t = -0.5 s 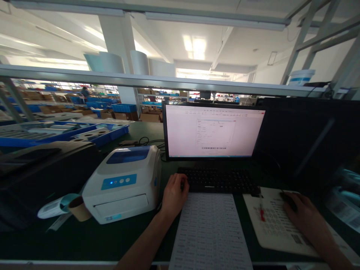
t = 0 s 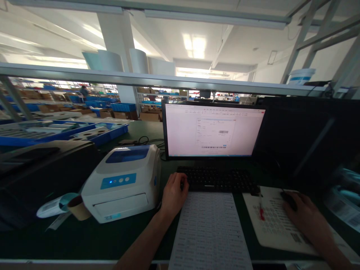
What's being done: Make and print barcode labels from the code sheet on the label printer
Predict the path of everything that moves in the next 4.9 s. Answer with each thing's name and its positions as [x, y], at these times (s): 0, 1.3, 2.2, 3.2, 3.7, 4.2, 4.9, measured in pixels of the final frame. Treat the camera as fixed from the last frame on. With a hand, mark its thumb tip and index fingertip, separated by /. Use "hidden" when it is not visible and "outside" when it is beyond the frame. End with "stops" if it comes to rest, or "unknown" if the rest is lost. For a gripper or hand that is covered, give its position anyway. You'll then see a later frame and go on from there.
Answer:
black computer mouse: [290, 201] [289, 198] [296, 205] [293, 202] stops
right hand: [286, 202]/[287, 192] [281, 197]/[283, 188] [253, 188]/[249, 182] [289, 203]/[288, 192] [290, 202]/[288, 192] [289, 202]/[288, 193] [290, 201]/[292, 192]

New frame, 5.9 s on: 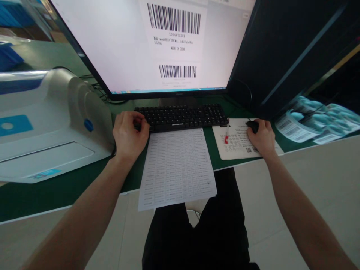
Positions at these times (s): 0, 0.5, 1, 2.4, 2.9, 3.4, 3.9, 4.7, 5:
red and clear pen: [227, 133] [227, 133] [227, 133] [227, 133] [227, 133] [245, 129] [225, 136] [226, 140] [232, 140]
left hand: [143, 122]/[143, 119] [144, 121]/[142, 118] [143, 123]/[143, 119] [148, 123]/[148, 120] [152, 127]/[153, 126] [152, 126]/[152, 125] [153, 128]/[156, 127] [157, 134]/[161, 132] [157, 133]/[161, 131]
right hand: [251, 128]/[256, 120] [250, 128]/[256, 120] [250, 129]/[257, 120] [249, 129]/[255, 120] [238, 135]/[231, 127] [237, 126]/[239, 126] [213, 137]/[217, 137] [211, 140]/[215, 143] [215, 138]/[220, 141]

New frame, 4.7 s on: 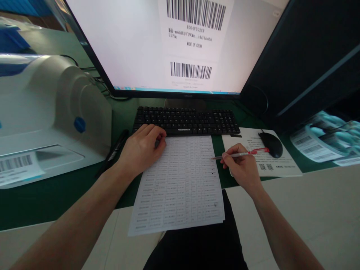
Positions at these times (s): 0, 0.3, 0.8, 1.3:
red and clear pen: [240, 154] [248, 156] [235, 161] [225, 161]
right hand: [223, 153]/[227, 156] [228, 151]/[233, 155] [241, 158]/[230, 149] [250, 148]/[247, 140]

